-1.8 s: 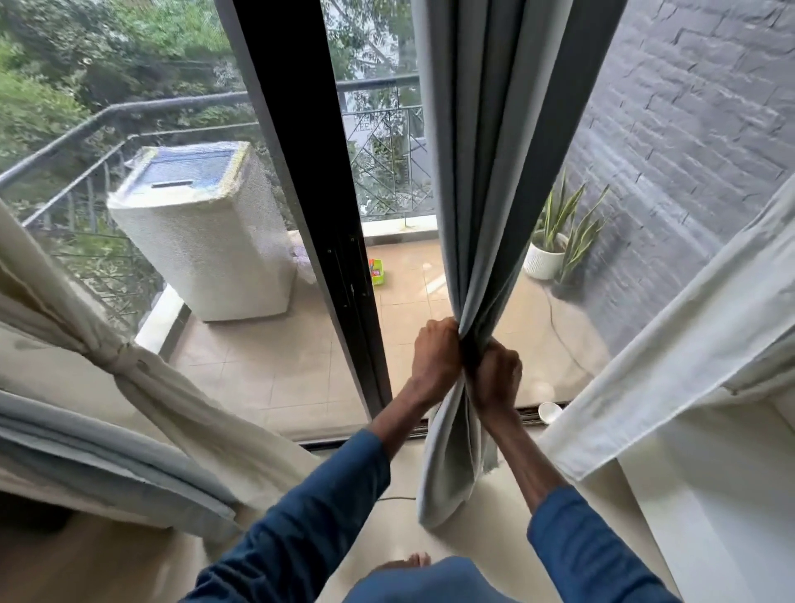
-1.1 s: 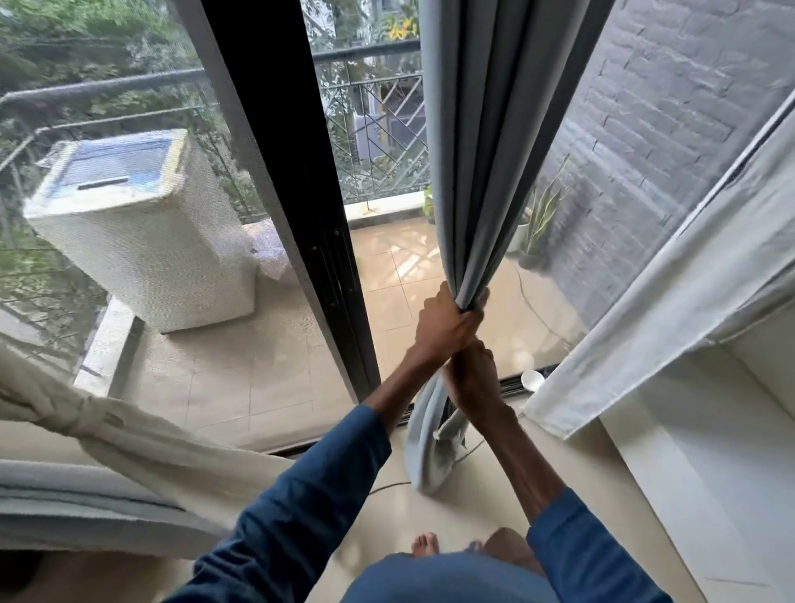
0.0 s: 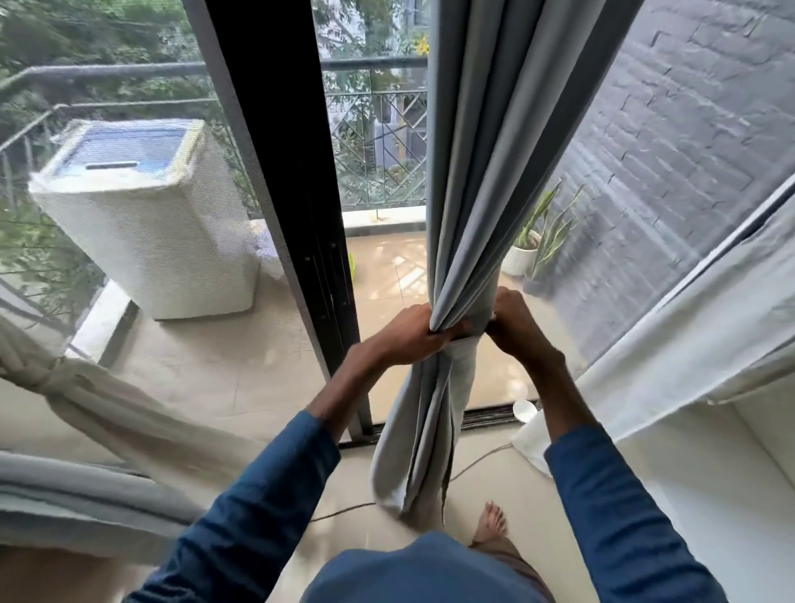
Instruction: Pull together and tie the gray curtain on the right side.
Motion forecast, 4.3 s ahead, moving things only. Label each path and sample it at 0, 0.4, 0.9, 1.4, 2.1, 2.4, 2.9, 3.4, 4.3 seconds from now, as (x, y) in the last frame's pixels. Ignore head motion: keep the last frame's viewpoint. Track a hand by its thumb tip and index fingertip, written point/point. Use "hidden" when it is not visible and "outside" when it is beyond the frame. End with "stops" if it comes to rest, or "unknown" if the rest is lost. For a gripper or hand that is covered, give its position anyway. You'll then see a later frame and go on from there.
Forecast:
gray curtain: (475, 230) (452, 231) (450, 237) (457, 231) (453, 231) (451, 231) (451, 222) (442, 226) (452, 241)
gray fabric tieback: (462, 341) (443, 338) (449, 341) (433, 376) (457, 344) (454, 345) (449, 335) (439, 332) (434, 341)
left hand: (470, 326)/(461, 320) (449, 311)/(436, 290) (457, 316)/(429, 301) (457, 303)/(443, 315) (458, 300)/(434, 311) (457, 298)/(424, 315) (460, 282)/(432, 301) (443, 282)/(427, 304) (448, 290)/(418, 313)
right hand: (467, 312)/(481, 324) (444, 310)/(457, 316) (458, 323)/(449, 321) (441, 357)/(438, 357) (495, 344)/(474, 330) (477, 334)/(475, 329) (482, 309)/(470, 298) (451, 311)/(442, 301) (462, 334)/(450, 336)

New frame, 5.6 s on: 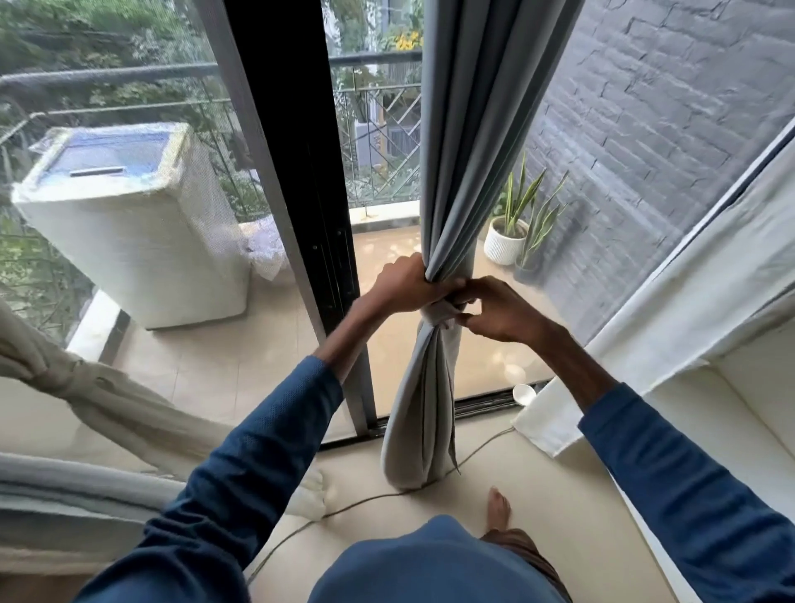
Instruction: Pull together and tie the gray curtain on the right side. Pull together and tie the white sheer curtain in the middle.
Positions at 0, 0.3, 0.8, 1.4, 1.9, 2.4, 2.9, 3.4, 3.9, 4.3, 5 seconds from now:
gray curtain: (457, 205) (450, 215) (433, 217) (447, 221) (486, 236) hidden hidden hidden hidden hidden hidden
gray fabric tieback: (439, 312) (437, 317) (430, 320) (438, 333) (469, 331) (470, 321) (470, 321) hidden hidden hidden hidden
left hand: (460, 282)/(434, 271) (442, 300)/(419, 273) (438, 290)/(409, 270) (468, 302)/(431, 293) (483, 328)/(452, 349) (547, 355)/(534, 361) outside outside unknown
right hand: (466, 319)/(451, 311) (459, 352)/(454, 340) (442, 328)/(435, 323) (444, 348)/(441, 345) (490, 340)/(486, 339) (594, 348)/(581, 335) outside outside unknown

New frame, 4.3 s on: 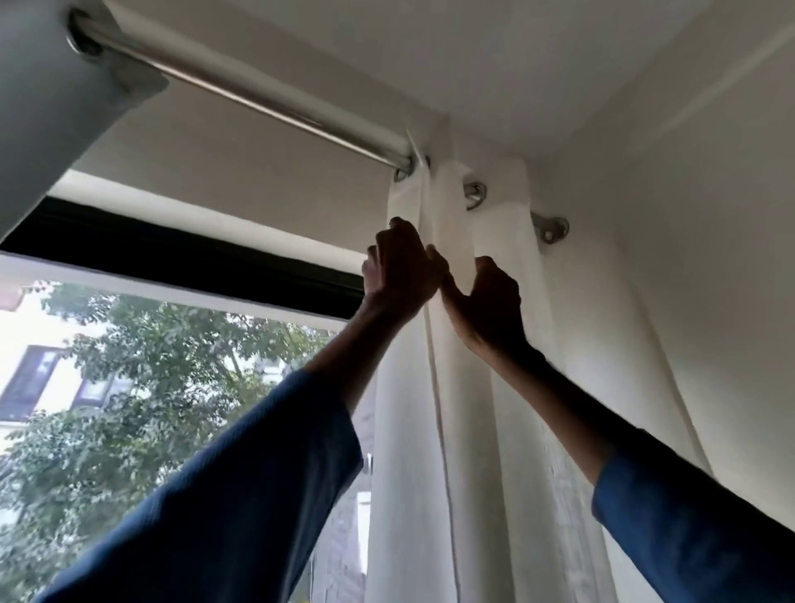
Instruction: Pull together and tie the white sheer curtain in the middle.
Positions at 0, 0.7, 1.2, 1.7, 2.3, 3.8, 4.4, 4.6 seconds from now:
white sheer curtain: (453, 398) (332, 344) (290, 327) (300, 322) (310, 335) (345, 365) (335, 371) (337, 372)
left hand: (430, 244)/(407, 235) (163, 160)/(153, 142) (152, 135)/(133, 100) (193, 121)/(202, 114) (206, 133)/(221, 137) (221, 168)/(239, 104) (243, 195)/(268, 199) (256, 192)/(272, 195)
right hand: (438, 261)/(466, 281) (406, 231)/(436, 218) (366, 205)/(406, 227) (322, 173)/(335, 166) (252, 150)/(252, 143) (417, 260)/(422, 254) (285, 203)/(295, 195) (259, 163)/(283, 189)

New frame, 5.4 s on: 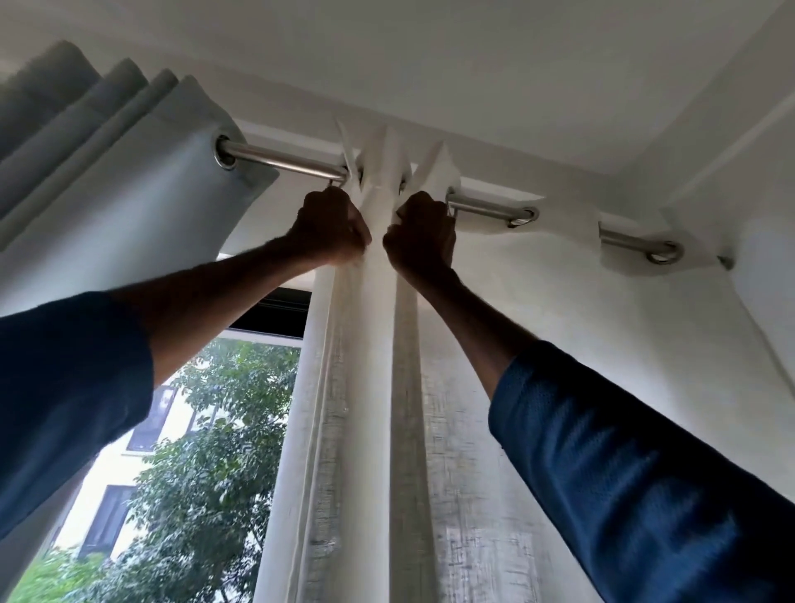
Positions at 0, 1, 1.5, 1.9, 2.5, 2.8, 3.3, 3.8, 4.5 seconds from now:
white sheer curtain: (429, 404) (446, 438) (458, 418) (462, 423) (481, 422) (479, 424) (427, 422) (430, 435) (424, 460)
left hand: (354, 242)/(369, 244) (406, 274)/(382, 285) (385, 295)/(378, 278) (385, 293)/(378, 281) (404, 290)/(399, 281) (400, 291)/(397, 285) (361, 279)/(345, 285) (366, 319)/(390, 297) (382, 315)/(360, 344)
right hand: (399, 231)/(403, 216) (375, 303)/(379, 312) (507, 296)/(564, 281) (544, 331)/(556, 334) (548, 314)/(619, 307) (567, 316)/(566, 310) (381, 272)/(396, 286) (432, 314)/(433, 314) (384, 349)/(384, 373)

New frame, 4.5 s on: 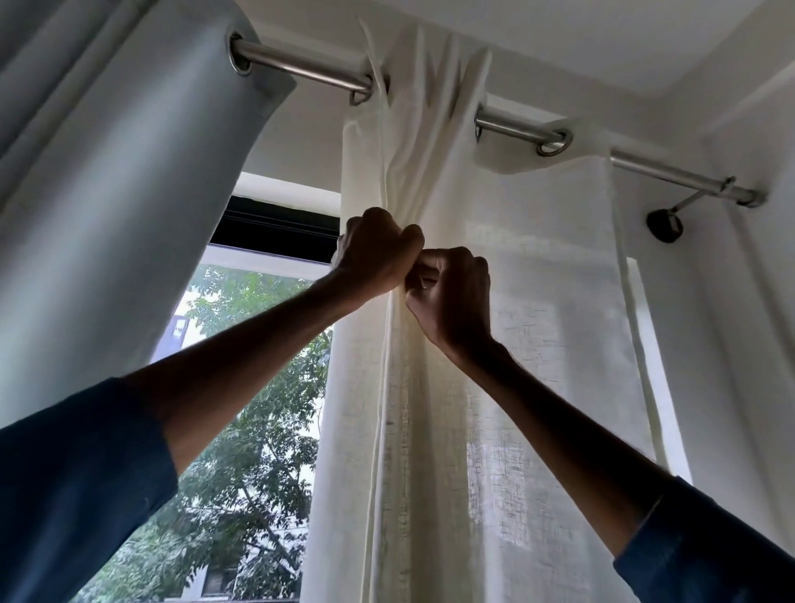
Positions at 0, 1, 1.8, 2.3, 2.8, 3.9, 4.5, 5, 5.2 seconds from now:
white sheer curtain: (447, 367) (449, 348) (398, 373) (394, 449) outside outside outside outside outside
left hand: (412, 232)/(390, 261) (403, 250)/(392, 245) (414, 268)/(397, 211) (425, 368)/(401, 374) (404, 504)/(390, 524) outside/(349, 586) outside outside outside
right hand: (412, 267)/(412, 289) (523, 277)/(530, 269) (427, 299)/(414, 301) (412, 386)/(401, 390) (420, 504)/(425, 519) outside outside outside outside

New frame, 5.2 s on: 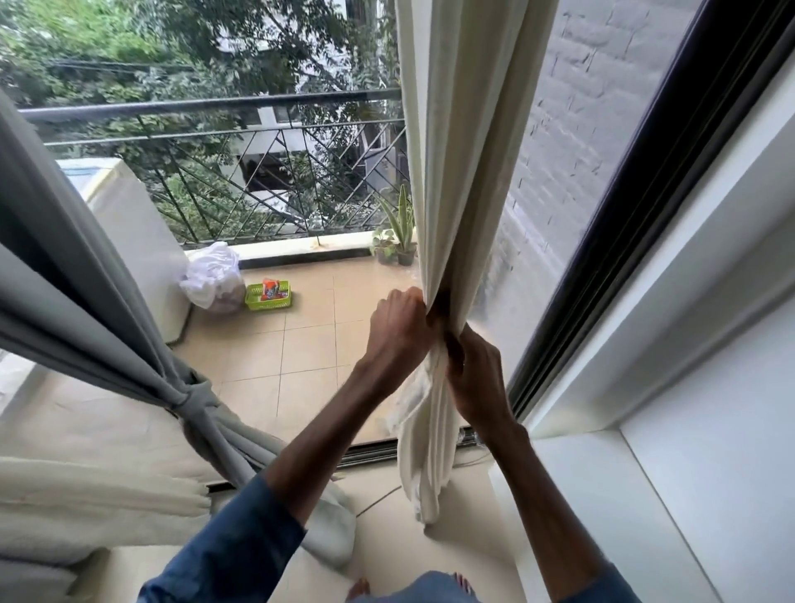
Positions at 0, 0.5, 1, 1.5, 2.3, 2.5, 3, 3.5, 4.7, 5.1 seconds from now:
white sheer curtain: (457, 224) (451, 231) (437, 230) (438, 230) (435, 238) (428, 244) (432, 254) (428, 254) stops
white fabric tieback: (410, 400) (410, 400) (410, 400) (434, 366) (467, 375) (489, 377) (478, 325) (416, 358) (448, 349) (436, 364)
left hand: (436, 301)/(414, 313) (438, 317)/(422, 336) (430, 307)/(429, 312) (432, 308)/(431, 310) (429, 304)/(418, 293) (422, 314)/(421, 312) (453, 340)/(449, 321) (440, 319)/(411, 312) (452, 339)/(443, 326) (449, 338)/(440, 330)
right hand: (451, 331)/(441, 339) (447, 329)/(442, 341) (441, 333)/(438, 324) (436, 332)/(442, 330) (445, 351)/(447, 351) (457, 358)/(459, 356) (456, 319)/(456, 312) (441, 337)/(438, 339) (453, 335)/(449, 329) (430, 338)/(444, 329)

